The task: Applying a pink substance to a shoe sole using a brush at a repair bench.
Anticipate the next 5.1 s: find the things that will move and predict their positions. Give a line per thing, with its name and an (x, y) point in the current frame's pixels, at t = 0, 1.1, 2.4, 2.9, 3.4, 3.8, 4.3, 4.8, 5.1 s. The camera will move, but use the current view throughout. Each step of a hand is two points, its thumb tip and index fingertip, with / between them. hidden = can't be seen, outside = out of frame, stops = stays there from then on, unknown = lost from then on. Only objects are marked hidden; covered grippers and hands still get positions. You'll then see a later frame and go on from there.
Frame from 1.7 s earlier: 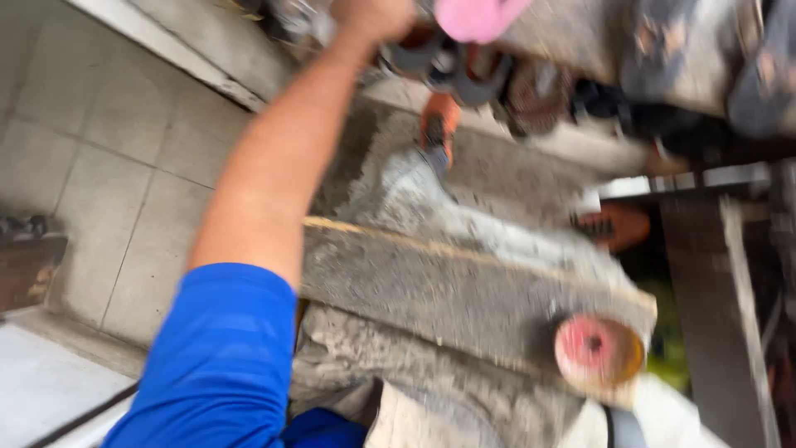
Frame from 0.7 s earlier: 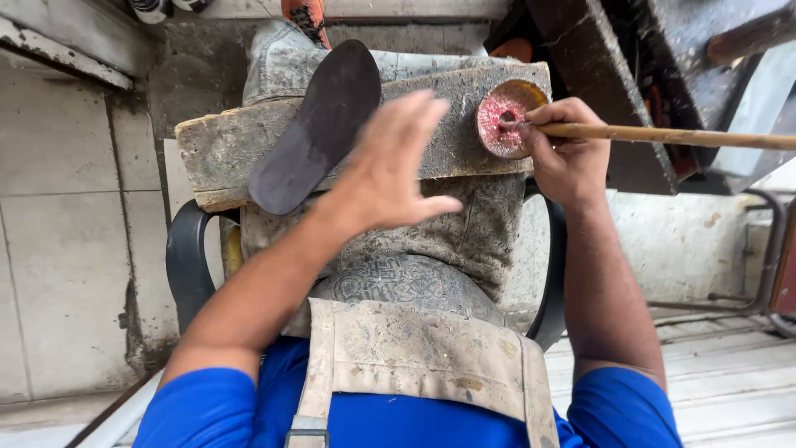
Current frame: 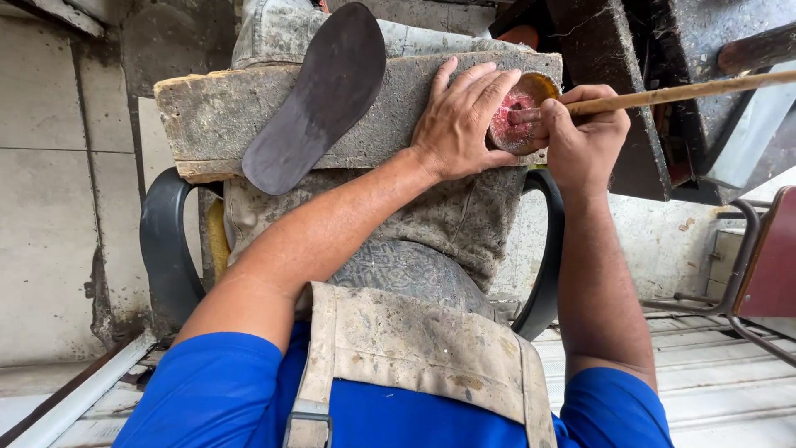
dark shoe sole: (318, 100) (309, 189) (315, 188) (310, 189) (317, 188) (317, 186) (318, 182) (320, 185) (315, 190)
long wooden-handled brush: (659, 96) (505, 117) (489, 99) (511, 140) (477, 57) (505, 123) (513, 116) (470, 58) (469, 129)
left hand: (523, 167)/(513, 73) (301, 248)/(296, 199) (308, 251)/(307, 183) stops
right hand: (547, 98)/(560, 106) (397, 142)/(415, 126) (388, 124)/(400, 118) (384, 134)/(393, 136) (362, 102)/(383, 95) (377, 130)/(388, 133) (395, 148)/(408, 150) (356, 102)/(379, 96) (335, 127)/(353, 121)

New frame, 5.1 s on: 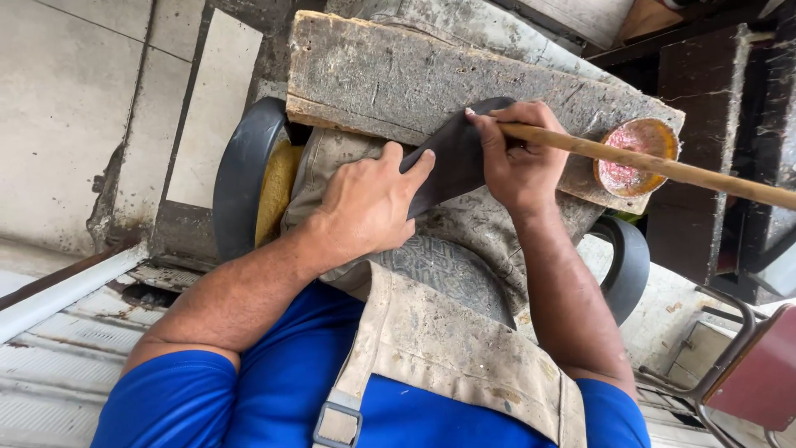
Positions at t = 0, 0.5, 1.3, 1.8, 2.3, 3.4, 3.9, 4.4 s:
dark shoe sole: (442, 164) (442, 164) (450, 161) (453, 158) (450, 164) (467, 156) (538, 109) (538, 109)
long wooden-handled brush: (634, 158) (644, 127) (657, 136) (673, 151) (684, 142) (712, 238) (781, 227) (789, 198)
left hand: (405, 221)/(426, 155) (406, 219)/(426, 155) (407, 220)/(428, 154) (410, 219)/(430, 152) (416, 221)/(432, 149) (428, 208)/(444, 135) (577, 205)/(623, 99) (611, 197)/(660, 120)
right hand: (486, 110)/(509, 110) (495, 97)/(517, 103) (526, 112)/(540, 114) (530, 141)/(548, 144) (533, 112)/(549, 113) (564, 198)/(571, 205) (659, 163)/(674, 164) (672, 151)/(683, 162)

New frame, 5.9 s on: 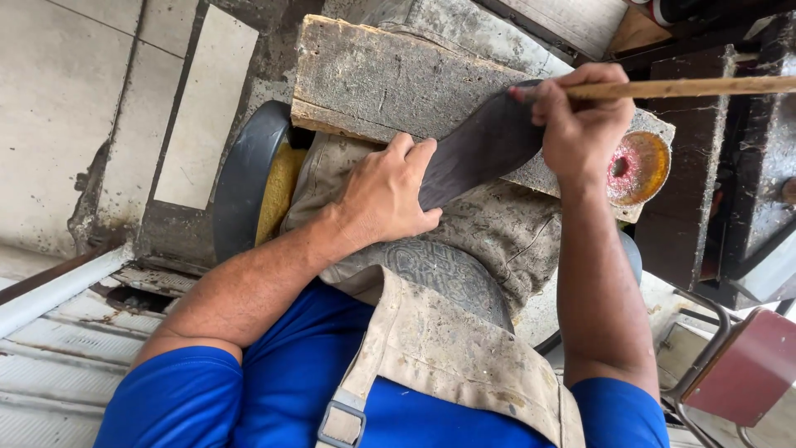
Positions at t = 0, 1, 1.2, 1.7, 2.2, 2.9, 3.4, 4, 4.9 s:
dark shoe sole: (470, 149) (478, 150) (479, 150) (476, 147) (474, 148) (464, 150) (476, 148) (476, 147) (475, 129)
long wooden-handled brush: (659, 88) (673, 178) (665, 215) (696, 150) (680, 97) (655, 132) (701, 107) (688, 176) (699, 230)
left hand: (437, 215)/(427, 158) (442, 209)/(434, 143) (439, 208)/(433, 144) (433, 211)/(430, 140) (430, 209)/(427, 140) (432, 210)/(426, 147) (433, 210)/(426, 147) (439, 207)/(429, 144) (443, 190)/(432, 121)
right hand: (533, 88)/(553, 91) (542, 164)/(554, 168) (534, 163)/(549, 176) (556, 117)/(568, 121) (551, 91)/(555, 101) (502, 96)/(518, 102) (555, 96)/(571, 94) (549, 133)/(560, 140) (572, 162)/(586, 167)

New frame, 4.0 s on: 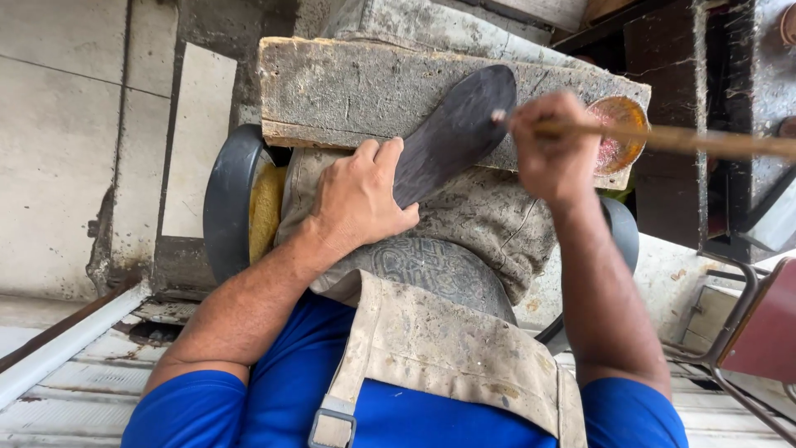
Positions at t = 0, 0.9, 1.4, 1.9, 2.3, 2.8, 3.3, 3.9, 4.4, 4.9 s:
dark shoe sole: (443, 141) (438, 123) (459, 114) (459, 114) (459, 114) (459, 114) (459, 114) (459, 114) (430, 140) (431, 137)
long wooden-handled brush: (653, 137) (674, 190) (754, 181) (744, 157) (730, 137) (756, 156) (763, 138) (744, 171) (592, 73) (590, 39)
left hand: (416, 205)/(396, 145) (417, 188)/(394, 122) (507, 205)/(501, 94) (589, 184)/(627, 100) (604, 190)/(632, 108) (597, 185)/(630, 102) (597, 186)/(623, 98) (487, 209)/(513, 126) (408, 213)/(385, 139) (404, 205)/(384, 140)
right hand: (512, 116)/(522, 122) (539, 141)/(552, 144) (659, 147)/(678, 150) (627, 140)/(649, 139) (632, 136)/(649, 138) (656, 131)/(672, 137) (641, 134)/(663, 137) (736, 157)/(714, 153) (459, 97)/(481, 92) (468, 65)/(489, 64)

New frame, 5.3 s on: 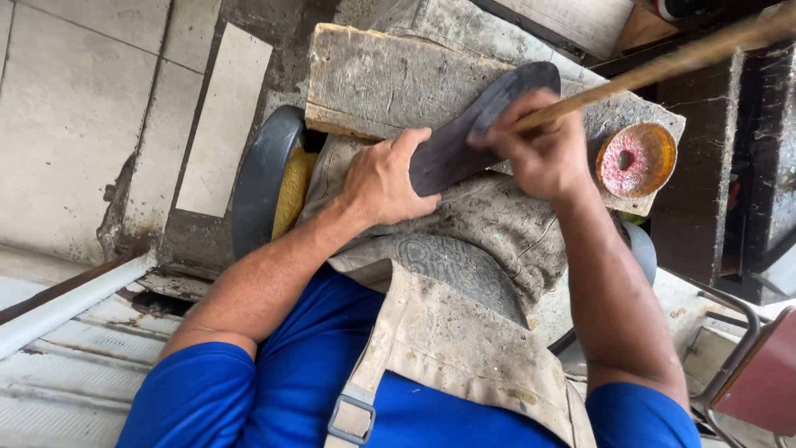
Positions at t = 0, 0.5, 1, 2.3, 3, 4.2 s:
dark shoe sole: (468, 137) (481, 129) (482, 127) (479, 125) (508, 107) (513, 90)
long wooden-handled brush: (634, 77) (644, 265) (663, 187) (721, 20) (536, 177) (490, 242)
left hand: (437, 194)/(427, 126) (443, 192)/(433, 129) (448, 190)/(434, 128) (442, 191)/(428, 124) (471, 175)/(462, 109) (457, 163)/(451, 78)
right hand: (511, 108)/(515, 111) (533, 155)/(529, 167) (561, 111)/(567, 124) (569, 37)/(593, 39) (538, 267)/(550, 256) unknown

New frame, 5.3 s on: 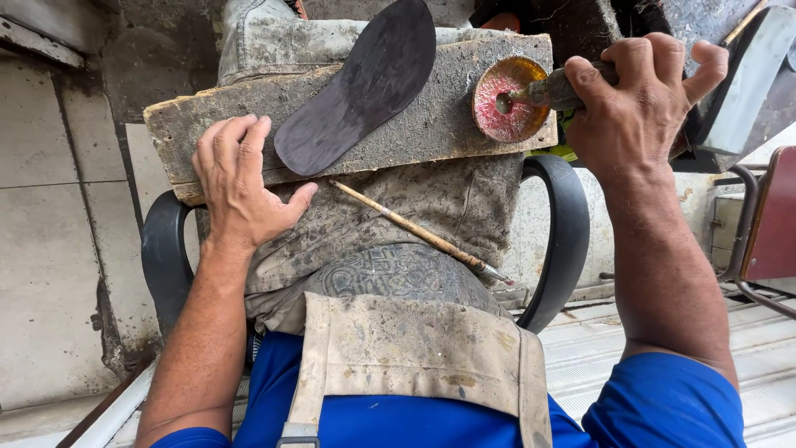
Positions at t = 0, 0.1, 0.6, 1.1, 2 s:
small grimy squeeze bottle: (570, 86) (570, 86) (577, 81) (577, 81) (606, 108)
right hand: (606, 89)/(572, 67) (606, 84)/(572, 67) (616, 79)/(584, 61) (616, 78)/(581, 66) (593, 135)/(617, 89)

